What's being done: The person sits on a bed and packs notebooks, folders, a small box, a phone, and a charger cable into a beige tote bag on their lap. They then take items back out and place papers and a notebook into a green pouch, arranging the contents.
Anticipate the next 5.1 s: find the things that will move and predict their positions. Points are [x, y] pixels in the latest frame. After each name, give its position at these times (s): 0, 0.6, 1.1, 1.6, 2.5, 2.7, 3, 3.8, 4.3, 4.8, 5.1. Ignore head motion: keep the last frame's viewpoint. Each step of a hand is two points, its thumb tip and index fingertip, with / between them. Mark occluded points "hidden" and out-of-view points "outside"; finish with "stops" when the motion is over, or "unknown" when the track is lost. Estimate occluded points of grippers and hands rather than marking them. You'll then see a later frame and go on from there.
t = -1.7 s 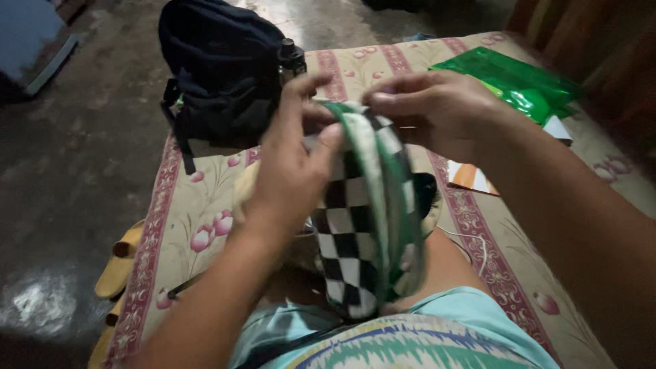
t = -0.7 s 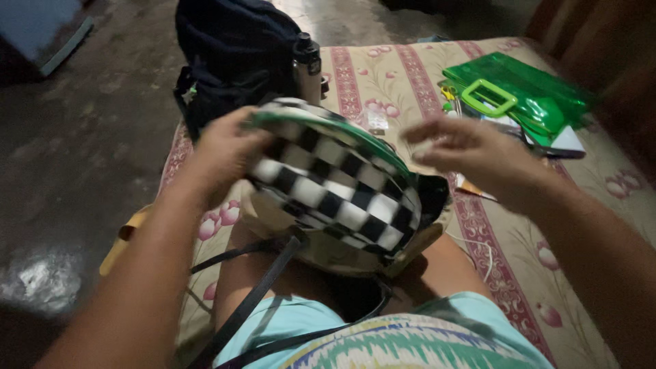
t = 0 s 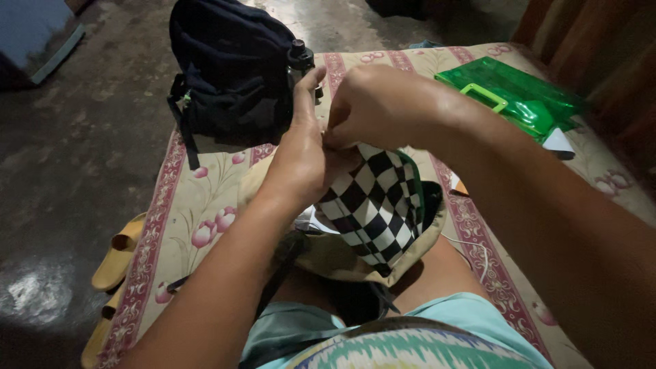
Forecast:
black-and-white checkered pouch: [371, 203] [375, 208] [360, 193] [336, 177] [355, 209] [334, 187] [348, 179] [424, 127] [381, 150] [333, 197] [371, 115]
beige tote bag: [330, 251] [330, 251] [330, 251] [330, 251] [330, 251] [330, 251] [330, 251] [330, 251] [337, 194] [330, 202] [332, 207]
left hand: [348, 134]/[320, 66] [357, 160]/[331, 65] [342, 129]/[341, 92] [325, 108]/[332, 96] [325, 98]/[323, 112] [279, 103]/[288, 110] [309, 162]/[297, 113] [359, 92]/[344, 83] [271, 117]/[292, 100] [284, 151]/[306, 138] [294, 190]/[293, 167]
right hand: [336, 139]/[333, 129] [356, 147]/[348, 136] [345, 101]/[352, 101] [346, 75]/[359, 86] [358, 65]/[370, 80] [390, 107]/[396, 122] [396, 100]/[403, 108] [463, 121]/[460, 94] [437, 164]/[403, 145] [370, 204]/[350, 188] [350, 238]/[337, 201]

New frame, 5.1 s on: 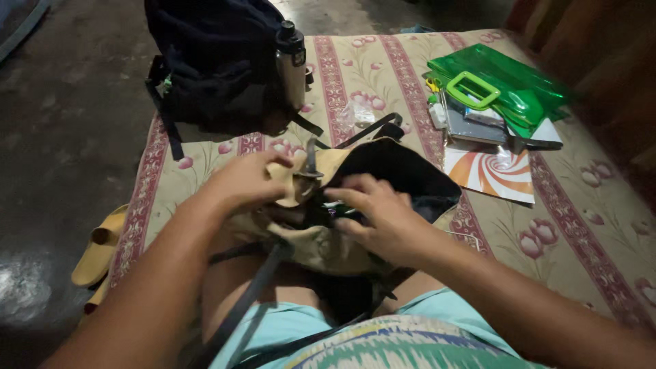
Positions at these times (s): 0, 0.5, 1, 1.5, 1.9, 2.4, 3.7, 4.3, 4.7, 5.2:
beige tote bag: [333, 210] [352, 199] [373, 184] [361, 178] [360, 175] [356, 192] [384, 199] [385, 193] [353, 193] [329, 209]
left hand: [292, 190]/[290, 165] [335, 160]/[331, 148] [352, 137]/[353, 129] [321, 109]/[302, 109] [290, 144]/[278, 155] [275, 175]/[265, 191] [373, 162]/[349, 161] [332, 160]/[309, 162] [290, 161]/[278, 167] [258, 160]/[235, 173]
right hand: [350, 240]/[336, 202] [380, 187]/[367, 167] [431, 119]/[419, 100] [464, 106]/[463, 94] [443, 82]/[426, 67] [448, 113]/[431, 106] [387, 174]/[392, 182] [378, 164]/[385, 165] [338, 167]/[352, 144] [366, 154]/[373, 157]

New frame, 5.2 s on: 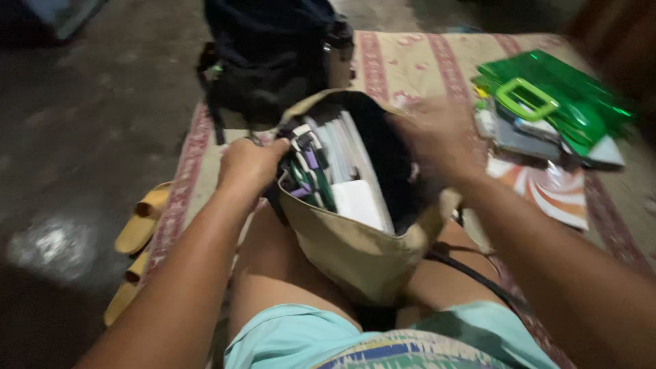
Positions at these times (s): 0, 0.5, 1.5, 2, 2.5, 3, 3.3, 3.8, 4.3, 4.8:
beige tote bag: [359, 200] [373, 182] [373, 207] [377, 204] [374, 202] [377, 197] [374, 200] [364, 167] [323, 161] [284, 137]
left hand: [291, 146]/[266, 157] [304, 131]/[289, 143] [339, 145]/[337, 156] [351, 144]/[351, 154] [351, 142]/[353, 152] [340, 143]/[319, 166] [349, 84]/[343, 74] [265, 67]/[252, 70] [217, 141]/[212, 123] [127, 98]/[128, 87]
right hand: [398, 148]/[404, 151] [412, 93]/[410, 97] [376, 137]/[377, 133] [378, 141]/[374, 135] [378, 146]/[373, 140] [380, 154]/[378, 143] [390, 160]/[376, 148] [460, 207]/[450, 199] [442, 163]/[442, 142] [406, 50]/[400, 49]

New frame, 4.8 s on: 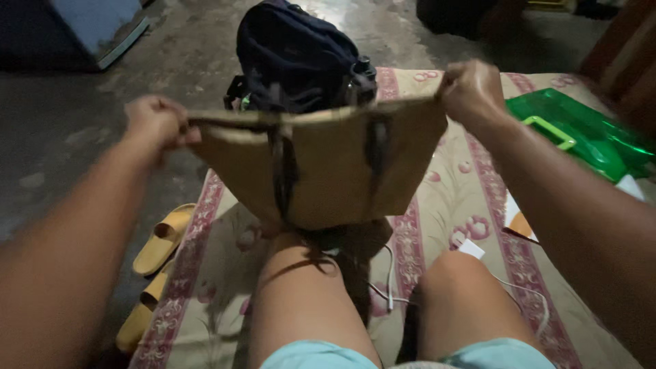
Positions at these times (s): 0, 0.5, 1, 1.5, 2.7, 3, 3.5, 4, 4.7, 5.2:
beige tote bag: [323, 164] [305, 131] [311, 132] stops
white charger with cable: [470, 251] [470, 251] [470, 251] [379, 269] [414, 199] [424, 202] [454, 188] [444, 222] [422, 222] [385, 209]
left hand: [180, 120]/[182, 110] [177, 87]/[184, 83] [274, 153]/[273, 137] [308, 236]/[314, 228] [309, 150]/[311, 133] [364, 169]/[382, 180] [408, 226]/[421, 213] [398, 155]/[427, 191] [348, 99]/[364, 130] [292, 104]/[310, 128]
right hand: [449, 89]/[442, 87] [406, 82]/[403, 74] [388, 222]/[387, 212] [389, 279]/[394, 271] [480, 226]/[477, 229] [488, 199]/[481, 198] [471, 146]/[467, 149] [415, 200]/[418, 208] [467, 238]/[461, 239] [490, 198]/[484, 212]

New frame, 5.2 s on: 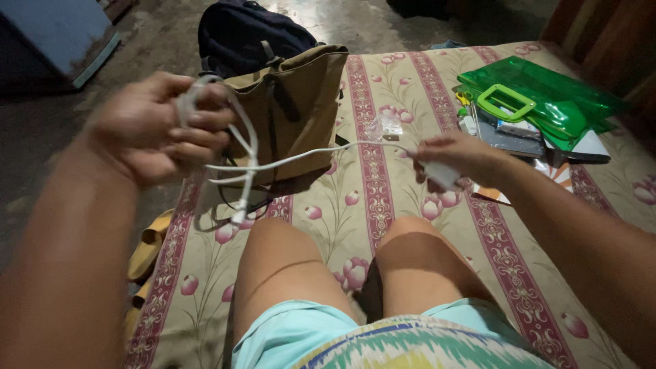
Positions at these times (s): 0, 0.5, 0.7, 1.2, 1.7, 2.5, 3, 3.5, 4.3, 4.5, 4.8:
white charger with cable: [287, 159] [366, 166] [365, 167] [364, 181] [353, 178] [341, 158] [324, 157] [339, 174] [328, 184] [330, 184] [318, 176]
left hand: [203, 83]/[218, 100] [326, 126]/[356, 133] [317, 116]/[349, 122] [320, 103]/[344, 102] [311, 83]/[319, 85] [302, 148]/[318, 149] [273, 129]/[290, 131] [342, 153]/[362, 163] [308, 85]/[308, 103] [315, 77]/[313, 102] [293, 117]/[303, 135]
right hand: [416, 152]/[416, 166] [388, 135]/[392, 155] [376, 164]/[379, 185] [370, 177]/[365, 200] [377, 143]/[339, 158] [359, 130]/[357, 133] [373, 150]/[366, 156] [362, 84]/[384, 54] [358, 122]/[310, 142] [364, 116]/[327, 139] [362, 139]/[359, 127]

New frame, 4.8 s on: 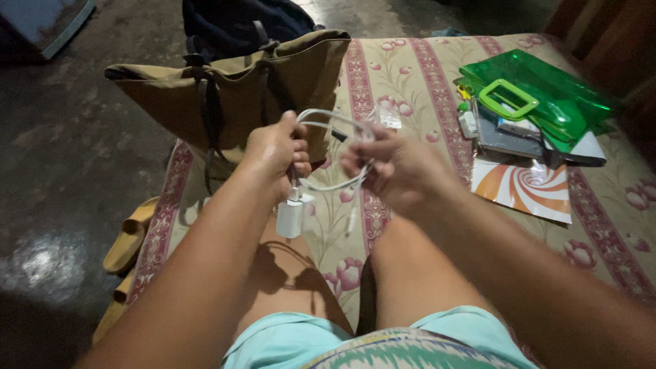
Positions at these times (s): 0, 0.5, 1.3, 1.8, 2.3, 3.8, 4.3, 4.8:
white charger with cable: [313, 179] [319, 167] [354, 66] [288, 51] [271, 54] [281, 83] [281, 83] hidden
left hand: [285, 112]/[297, 132] [274, 81]/[282, 110] [302, 73]/[305, 89] [291, 100]/[287, 91] [279, 98]/[280, 93] [317, 128]/[321, 108] [396, 184]/[402, 172] [433, 166]/[435, 159]
right hand: [361, 139]/[358, 124] [335, 163]/[312, 176] [384, 29]/[366, 19] [358, 24]/[354, 25] [291, 37]/[273, 39] [359, 110]/[347, 107] [456, 144]/[451, 130] [481, 121]/[489, 112]

